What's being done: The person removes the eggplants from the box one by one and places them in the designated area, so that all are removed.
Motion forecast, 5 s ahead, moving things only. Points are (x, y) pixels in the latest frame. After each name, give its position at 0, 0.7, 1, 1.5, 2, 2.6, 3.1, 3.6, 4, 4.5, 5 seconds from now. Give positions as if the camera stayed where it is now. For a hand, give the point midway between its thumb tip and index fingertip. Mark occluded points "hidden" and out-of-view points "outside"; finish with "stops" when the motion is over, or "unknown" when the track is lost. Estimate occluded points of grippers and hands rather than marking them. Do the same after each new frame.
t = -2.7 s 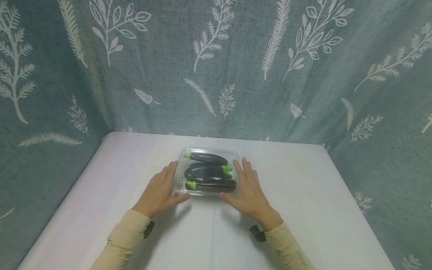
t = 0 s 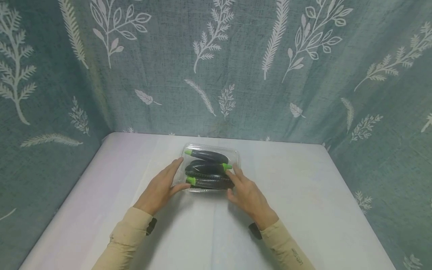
clear plastic clamshell box: (209, 169) (209, 169) (209, 168) (209, 166) (210, 164) (210, 160) (210, 157) stops
left hand: (181, 172) (179, 173) (177, 172) (172, 163) (172, 152) (174, 146) (176, 139) (177, 135) (178, 137) (171, 144) (165, 161)
right hand: (223, 179) (226, 178) (228, 175) (237, 163) (238, 153) (237, 149) (235, 143) (233, 141) (232, 143) (239, 149) (246, 157)

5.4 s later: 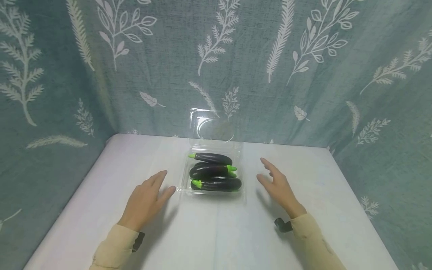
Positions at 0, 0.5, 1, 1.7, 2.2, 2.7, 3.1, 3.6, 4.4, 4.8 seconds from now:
dark purple eggplant: (217, 184) (217, 184) (217, 184) (216, 185) (216, 184) (218, 180) (226, 170) (241, 162) (262, 150) (266, 156)
left hand: (165, 178) (180, 179) (184, 178) stops
right hand: (253, 166) (248, 163) (222, 170) (210, 183) (210, 184) (213, 179) (223, 171) (237, 162) (257, 151) (261, 156)

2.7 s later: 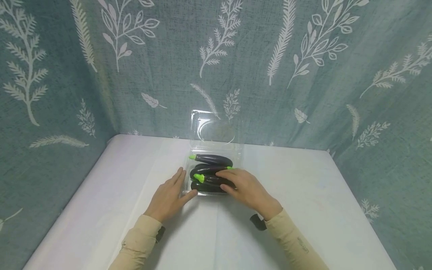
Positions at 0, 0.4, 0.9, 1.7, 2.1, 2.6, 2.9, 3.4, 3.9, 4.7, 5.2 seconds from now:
dark purple eggplant: (219, 181) (227, 172) (242, 164) (263, 152) (267, 158) (267, 166) stops
right hand: (213, 180) (224, 172) (238, 164) (258, 153) (262, 158) (262, 166) (261, 168) (260, 168) (259, 165) (241, 156) (219, 150)

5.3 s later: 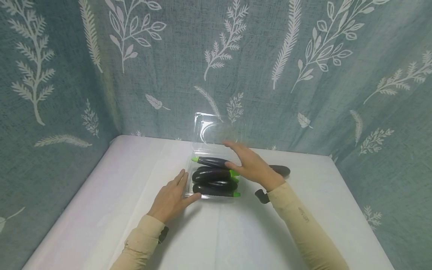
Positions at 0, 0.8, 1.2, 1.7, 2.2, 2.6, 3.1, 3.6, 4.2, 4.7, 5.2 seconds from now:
dark purple eggplant: (215, 176) (215, 176) (214, 175) (215, 175) (215, 175) (215, 175) (216, 173) (220, 172) (234, 168) (250, 166) (264, 167)
right hand: (218, 153) (200, 167) (199, 168) (199, 170) (200, 173) (200, 174) (202, 171) (207, 169) (222, 167) (237, 164) (251, 165)

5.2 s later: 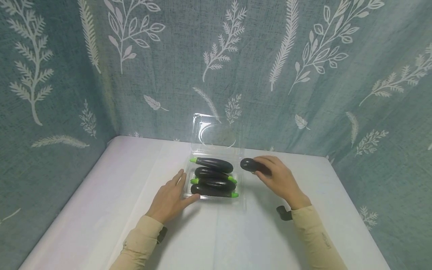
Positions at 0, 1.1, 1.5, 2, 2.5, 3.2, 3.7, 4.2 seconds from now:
dark purple eggplant: (262, 168) (268, 181) stops
right hand: (249, 166) (255, 177) (255, 178) (256, 178) (256, 178) (252, 167) (242, 159) (229, 151)

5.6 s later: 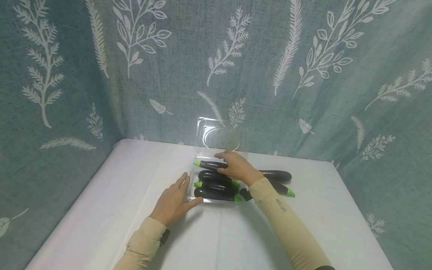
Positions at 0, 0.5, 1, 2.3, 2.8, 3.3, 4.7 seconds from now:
dark purple eggplant: (216, 167) (216, 166) (215, 167) (217, 167) (220, 167) (227, 165) (259, 175)
right hand: (211, 162) (211, 166) (212, 167) (213, 167) (217, 168) (225, 167) (256, 177)

